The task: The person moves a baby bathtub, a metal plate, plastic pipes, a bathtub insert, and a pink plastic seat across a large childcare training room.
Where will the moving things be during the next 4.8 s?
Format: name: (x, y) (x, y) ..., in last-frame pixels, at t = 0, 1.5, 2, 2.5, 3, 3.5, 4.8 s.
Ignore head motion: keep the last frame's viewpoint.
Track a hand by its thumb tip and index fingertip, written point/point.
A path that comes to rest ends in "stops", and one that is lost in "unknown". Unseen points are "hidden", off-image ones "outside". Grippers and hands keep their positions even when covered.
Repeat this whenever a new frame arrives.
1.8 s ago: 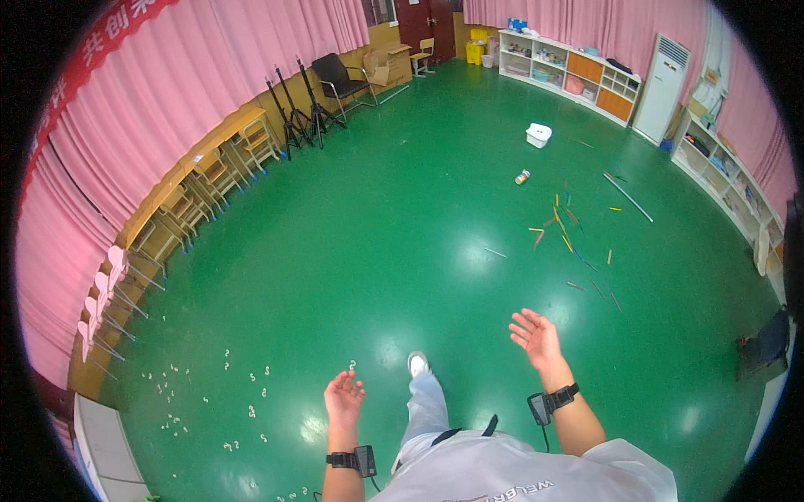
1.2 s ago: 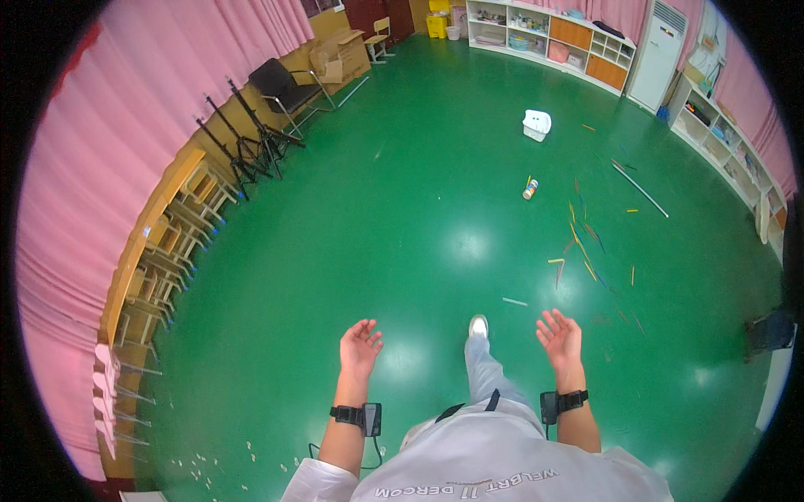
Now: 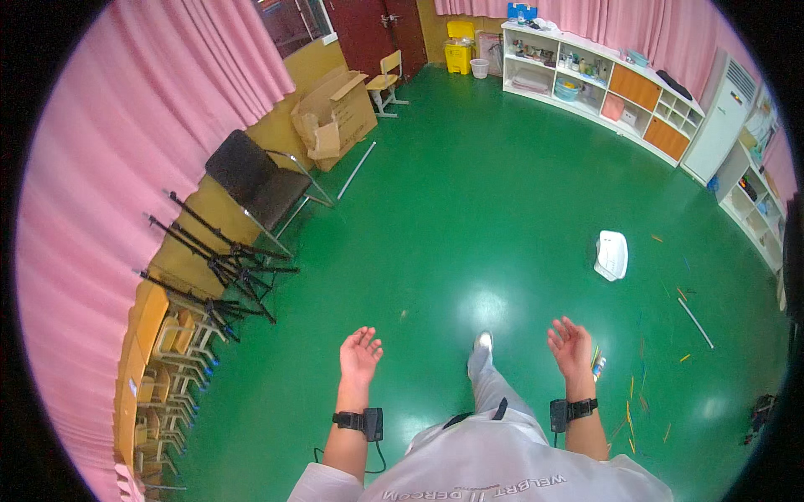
yellow wooden school chair: (386, 82) (386, 82) (386, 82) (386, 82) (383, 83) (394, 83) (420, 118)
left hand: (359, 336)/(365, 334) (381, 87)/(384, 87) (374, 83)/(378, 83) (377, 73)/(383, 83) (388, 80)/(388, 83) (411, 79)/(410, 82) (449, 96)/(447, 98)
right hand: (576, 325)/(563, 319) (471, 72)/(468, 73) (432, 53)/(430, 57) (406, 53)/(410, 59) (407, 67)/(404, 68) (416, 64)/(415, 67) (404, 102)/(406, 104)

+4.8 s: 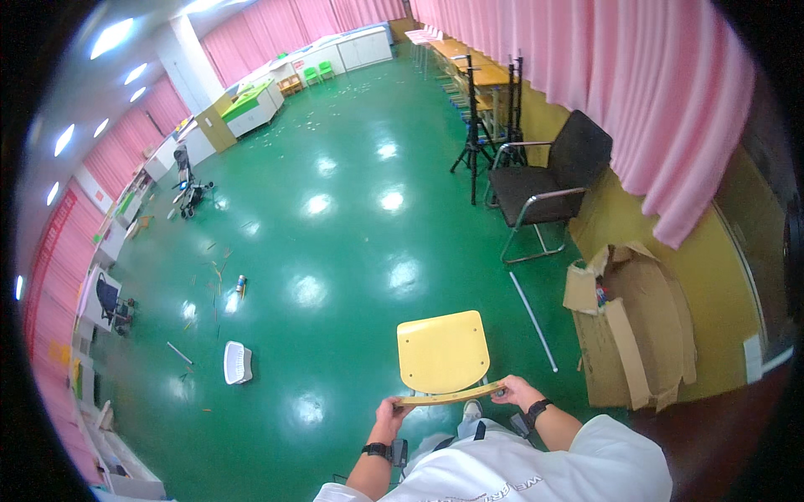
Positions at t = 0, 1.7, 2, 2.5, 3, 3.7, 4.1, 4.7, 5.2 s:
yellow wooden school chair: (443, 359) (377, 129) (378, 109) (382, 88) (392, 75) (403, 59) (414, 53) (429, 58) (433, 54)
left hand: (397, 398)/(401, 397) (351, 135)/(352, 136) (354, 112)/(355, 114) (361, 89)/(362, 90) (374, 76)/(375, 77) (387, 60)/(388, 61) (400, 54)/(400, 54) (416, 53)/(418, 55) (428, 48)/(431, 51)
right hand: (498, 381)/(496, 382) (400, 127)/(401, 128) (398, 108)/(398, 109) (399, 87)/(399, 89) (406, 74)/(406, 76) (410, 59)/(412, 60) (416, 54)/(418, 54) (427, 61)/(426, 62) (435, 56)/(436, 58)

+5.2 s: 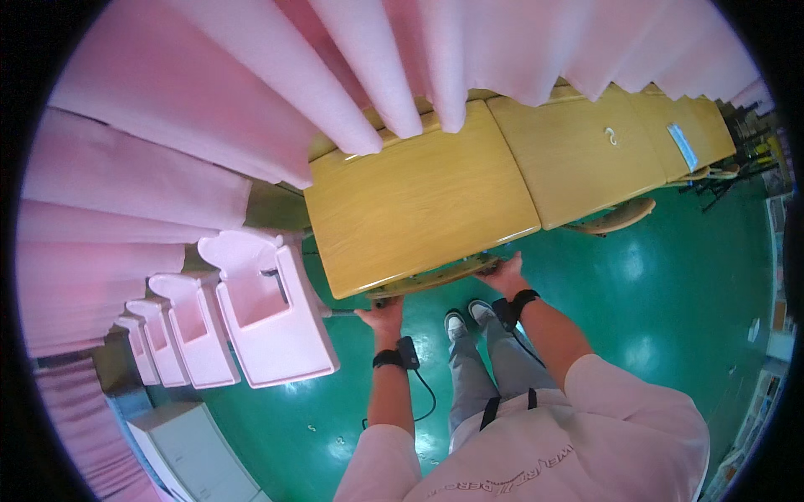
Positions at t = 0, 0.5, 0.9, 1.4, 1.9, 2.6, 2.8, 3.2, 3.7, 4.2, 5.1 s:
yellow wooden school chair: (431, 276) (423, 259) stops
left hand: (355, 308)/(379, 287) (368, 319)/(385, 309) (507, 262)/(510, 265) (678, 233)/(677, 235) (734, 222)/(733, 225) (759, 214)/(760, 217) (757, 212)/(757, 214) (765, 197)/(765, 199) (767, 182)/(767, 184) (762, 174)/(761, 176) (730, 179)/(728, 175)
right hand: (518, 252)/(487, 254) (564, 281)/(543, 272) (658, 336)/(653, 328) (708, 361)/(708, 356) (729, 364)/(727, 359) (769, 309)/(768, 305) (772, 298)/(770, 295) (770, 307)/(771, 305) (780, 268)/(778, 266) (781, 225)/(779, 223) (757, 211)/(756, 210)

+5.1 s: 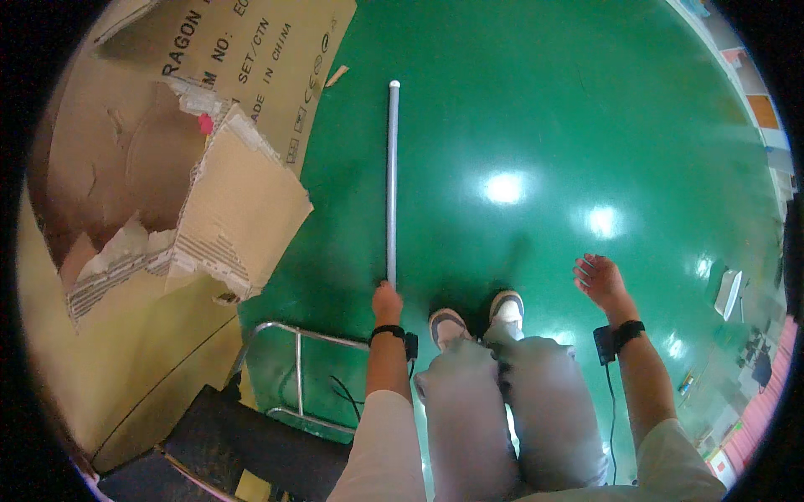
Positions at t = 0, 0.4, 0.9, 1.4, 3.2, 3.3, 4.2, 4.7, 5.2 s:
long grey pipe with white cap: (392, 188) (394, 191) (494, 265) (751, 353) outside outside outside outside outside
left hand: (411, 292)/(397, 286) (393, 298)/(390, 295) (435, 407)/(425, 397) outside outside outside outside outside outside
right hand: (606, 260)/(596, 261) (614, 279)/(605, 279) (693, 371)/(686, 375) (710, 443)/(706, 420) outside outside outside outside outside

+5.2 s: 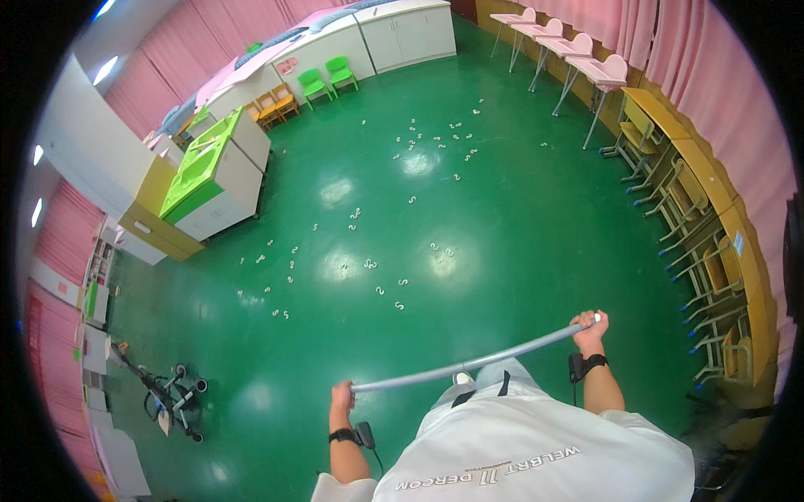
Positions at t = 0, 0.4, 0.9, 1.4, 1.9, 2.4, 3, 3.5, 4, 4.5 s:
long grey pipe with white cap: (472, 364) (437, 237) (374, 150) (347, 108) (340, 80) (344, 63) (359, 30) (374, 8) (384, 4) (381, 6)
left hand: (349, 381)/(351, 391) (333, 261)/(335, 267) (300, 217)/(301, 220) (290, 152)/(292, 153) (287, 122)/(289, 124) (295, 92)/(300, 91) (344, 34)/(346, 35) (373, 13)/(377, 16) (384, 9)/(386, 11) (382, 13)/(382, 15)
right hand: (600, 309)/(594, 319) (560, 218)/(553, 221) (454, 106)/(450, 110) (421, 81)/(415, 84) (393, 56)/(388, 59) (395, 50)/(391, 51) (384, 32)/(387, 35) (379, 13)/(380, 16) stops

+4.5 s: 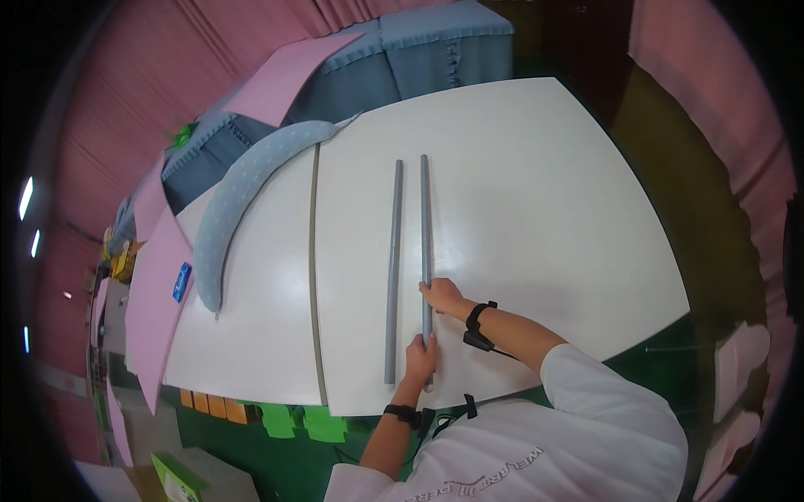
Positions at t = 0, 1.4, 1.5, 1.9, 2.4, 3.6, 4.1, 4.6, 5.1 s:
left hand: (433, 336)/(431, 349) (345, 444)/(351, 447) (341, 484)/(347, 484) outside outside outside unknown
right hand: (421, 285)/(432, 300) (389, 329)/(398, 341) (366, 363)/(376, 373) (309, 464)/(317, 467) outside outside outside outside outside

